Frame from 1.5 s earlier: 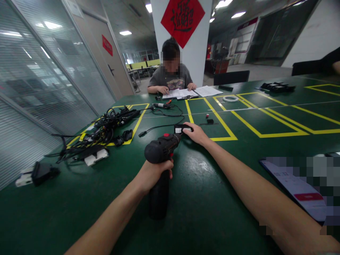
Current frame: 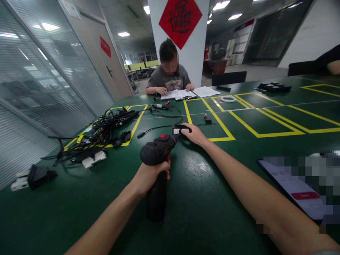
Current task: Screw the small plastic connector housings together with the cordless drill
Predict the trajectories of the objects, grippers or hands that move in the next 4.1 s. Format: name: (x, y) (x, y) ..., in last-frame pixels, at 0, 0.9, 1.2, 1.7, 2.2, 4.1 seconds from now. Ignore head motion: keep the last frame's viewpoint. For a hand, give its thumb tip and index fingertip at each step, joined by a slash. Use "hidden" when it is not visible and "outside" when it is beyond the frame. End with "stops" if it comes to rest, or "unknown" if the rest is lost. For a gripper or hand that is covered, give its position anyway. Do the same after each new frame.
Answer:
black cordless drill: (157, 162) (163, 160) (187, 190) (189, 206) (186, 201) (184, 203)
left hand: (172, 166)/(170, 165) (173, 170)/(173, 159) (184, 200)/(192, 162) (183, 216)/(196, 175) (180, 209)/(194, 177) (180, 140)/(178, 127)
right hand: (182, 131)/(180, 126) (182, 131)/(180, 126) (183, 131)/(180, 125) (187, 124)/(183, 122) (189, 121)/(184, 123) (180, 123)/(178, 124)

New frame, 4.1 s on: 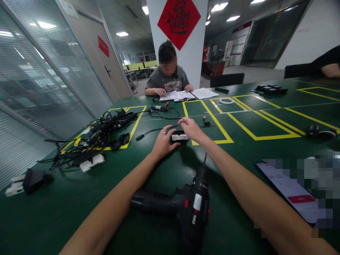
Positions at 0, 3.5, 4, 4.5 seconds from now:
black and white connector housing: (180, 137) hidden (58, 199) (58, 202)
right hand: (180, 126)/(177, 127) (197, 133)/(192, 136) (197, 134)/(192, 136) (182, 145)/(175, 141)

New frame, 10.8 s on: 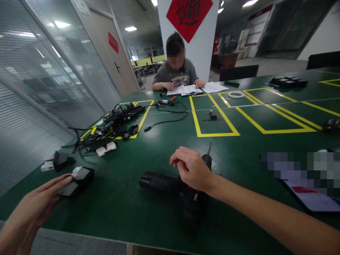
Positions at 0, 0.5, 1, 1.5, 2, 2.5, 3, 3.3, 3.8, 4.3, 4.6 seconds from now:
black cordless drill: (183, 193) (183, 193) (183, 193) (183, 193) (183, 193) (183, 193) (183, 193) (188, 189) (225, 142) (237, 143) (233, 149)
black and white connector housing: hidden hidden (89, 181) (135, 151) (175, 131) stops
right hand: (180, 162)/(172, 169) (179, 162)/(172, 169) (179, 161)/(171, 168) (176, 160)/(169, 165) (177, 159)/(169, 164) (176, 160)/(170, 165) (175, 165)/(169, 171) (202, 148)/(193, 149) (206, 165)/(198, 152) (218, 146)/(215, 142) (213, 153)/(212, 147)

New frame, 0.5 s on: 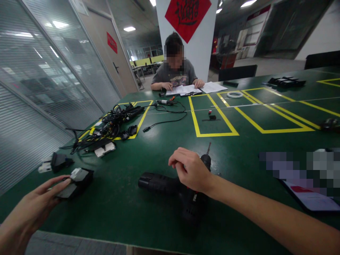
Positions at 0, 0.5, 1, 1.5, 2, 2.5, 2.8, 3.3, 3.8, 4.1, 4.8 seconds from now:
black cordless drill: (182, 193) (182, 193) (182, 193) (182, 193) (182, 193) (182, 193) (187, 190) (224, 142) (236, 143) (232, 149) (212, 150)
black and white connector housing: hidden (88, 182) (134, 152) (174, 132) (174, 132) (175, 133) (175, 133) (175, 133) (175, 133) (175, 132) (177, 129)
right hand: (178, 163)/(171, 170) (178, 162)/(170, 168) (175, 161)/(168, 166) (176, 160)/(168, 164) (175, 161)/(169, 166) (174, 166)/(168, 171) (201, 148)/(192, 150) (205, 165)/(197, 153) (217, 146)/(214, 142) (212, 153)/(211, 147) (200, 164)/(203, 166)

